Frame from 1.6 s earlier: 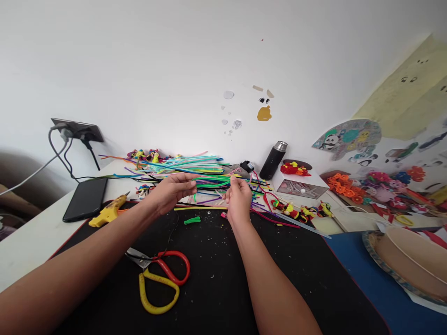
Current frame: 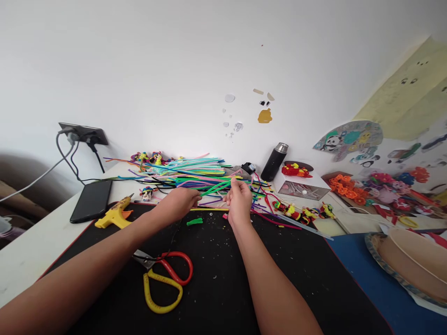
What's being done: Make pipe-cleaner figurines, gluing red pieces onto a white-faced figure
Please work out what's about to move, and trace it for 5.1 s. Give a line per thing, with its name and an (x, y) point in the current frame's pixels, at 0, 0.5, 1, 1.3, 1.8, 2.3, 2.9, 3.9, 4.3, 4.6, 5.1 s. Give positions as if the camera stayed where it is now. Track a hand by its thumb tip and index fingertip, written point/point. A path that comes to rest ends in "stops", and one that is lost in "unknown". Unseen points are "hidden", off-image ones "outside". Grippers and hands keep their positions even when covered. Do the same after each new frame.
green pipe cleaner: (217, 189) (216, 189) (217, 190) (217, 189) (218, 193) (199, 207) (198, 204) (200, 203) (201, 200) (208, 192) (208, 191)
left hand: (200, 196)/(196, 206) (199, 197)/(194, 206) (200, 199)/(195, 205) (197, 199)/(196, 204) (210, 209)/(199, 216) (211, 193)/(210, 204) (212, 190)/(207, 203) (214, 199)/(200, 214) (215, 199)/(202, 212) (210, 198)/(200, 208) (209, 192)/(206, 198)
right hand: (233, 175)/(233, 185) (233, 175)/(233, 185) (234, 174)/(234, 184) (234, 173)/(234, 184) (233, 174)/(233, 184) (212, 181)/(216, 191) (211, 181)/(211, 191) (211, 181)/(213, 192) (208, 183)/(208, 193) (212, 181)/(214, 192) (214, 180)/(218, 193)

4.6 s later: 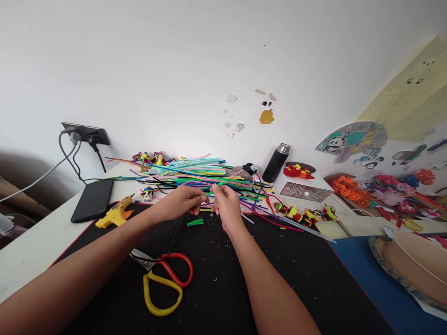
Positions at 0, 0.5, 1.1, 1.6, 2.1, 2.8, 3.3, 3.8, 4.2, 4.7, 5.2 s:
left hand: (211, 199)/(201, 210) (210, 193)/(207, 199) (201, 181)/(201, 183) (200, 183)/(202, 183) (204, 184)/(202, 184) (206, 185)/(202, 189) (202, 193)/(197, 202) (198, 212)/(198, 217) (202, 215)/(199, 219) (208, 213)/(200, 217) (210, 194)/(205, 196)
right hand: (213, 182)/(215, 194) (215, 181)/(219, 194) (214, 181)/(220, 196) (209, 183)/(214, 197) (210, 183)/(217, 199) (214, 181)/(220, 196) (211, 183)/(215, 195) (202, 189)/(207, 201) (201, 189)/(204, 200) (201, 189)/(206, 200) (211, 183)/(214, 194)

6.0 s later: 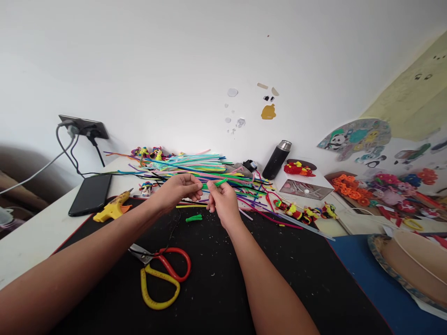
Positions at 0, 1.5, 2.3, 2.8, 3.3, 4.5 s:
left hand: (209, 187)/(200, 188) (202, 176)/(196, 179) (196, 178)/(192, 177) (195, 181)/(192, 179) (202, 181)/(194, 184) (205, 189)/(197, 191)
right hand: (207, 180)/(208, 186) (209, 179)/(214, 193) (204, 181)/(206, 192) (201, 185)/(198, 189) (204, 181)/(208, 193) (193, 189)/(199, 198)

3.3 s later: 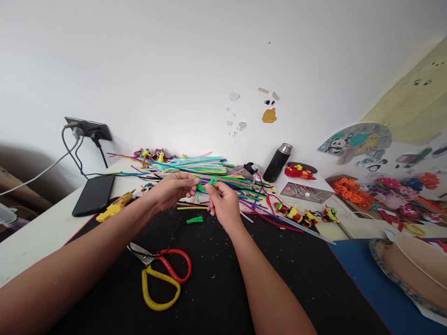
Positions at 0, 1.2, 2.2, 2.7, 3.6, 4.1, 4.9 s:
left hand: (204, 183)/(195, 185) (207, 191)/(199, 192) (205, 192)/(197, 194) (201, 197)/(203, 195) (205, 191)/(196, 186) (203, 190)/(195, 188) (202, 188)/(194, 189)
right hand: (206, 183)/(209, 195) (195, 190)/(200, 199) (190, 195)/(198, 202) (189, 197)/(195, 206) (197, 194)/(197, 198) stops

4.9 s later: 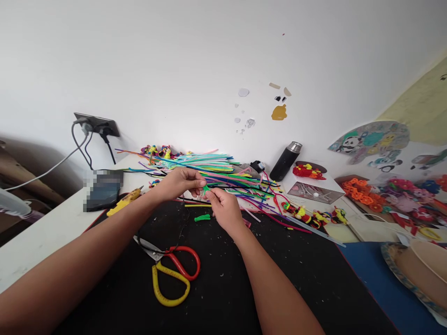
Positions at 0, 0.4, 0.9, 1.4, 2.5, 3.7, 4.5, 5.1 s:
green pipe cleaner: (206, 189) (206, 189) (205, 190) (204, 187) (212, 189) (212, 189) (210, 192) (205, 202)
left hand: (211, 187)/(203, 187) (213, 187)/(200, 194) (212, 186)/(196, 195) (210, 190)/(210, 187) (216, 190)/(201, 201) (215, 190)/(213, 190) (210, 193)/(207, 199) (198, 203)/(198, 207)
right hand: (206, 191)/(202, 198) (207, 191)/(204, 200) (207, 191)/(202, 199) (208, 190)/(206, 200) (216, 183)/(215, 200) (217, 181)/(218, 200) (212, 185)/(216, 203) (218, 181)/(215, 196)

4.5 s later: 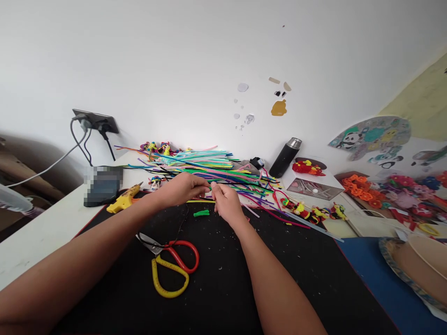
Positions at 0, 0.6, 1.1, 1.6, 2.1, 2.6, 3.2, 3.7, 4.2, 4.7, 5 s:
green pipe cleaner: (209, 187) (204, 197) (204, 204) (202, 204) stops
short pale pink pipe cleaner: (252, 211) (252, 211) (252, 211) (252, 211) (252, 211) (252, 211) (252, 211) (252, 211) (232, 178) (241, 172) (243, 171)
left hand: (209, 188)/(206, 194) (197, 198)/(197, 202) (201, 203)/(200, 202) (203, 214)/(201, 213) (209, 204)/(202, 205) (209, 186)/(207, 189) (218, 187)/(221, 188) unknown
right hand: (211, 179)/(215, 198) (217, 175)/(214, 191) (216, 176)/(213, 192) (213, 178)/(212, 193) (214, 180)/(211, 193) (230, 171)/(224, 186) (193, 194)/(199, 204) (203, 188)/(206, 199) (222, 182)/(220, 188) (237, 175)/(235, 176) (237, 174)/(236, 176)

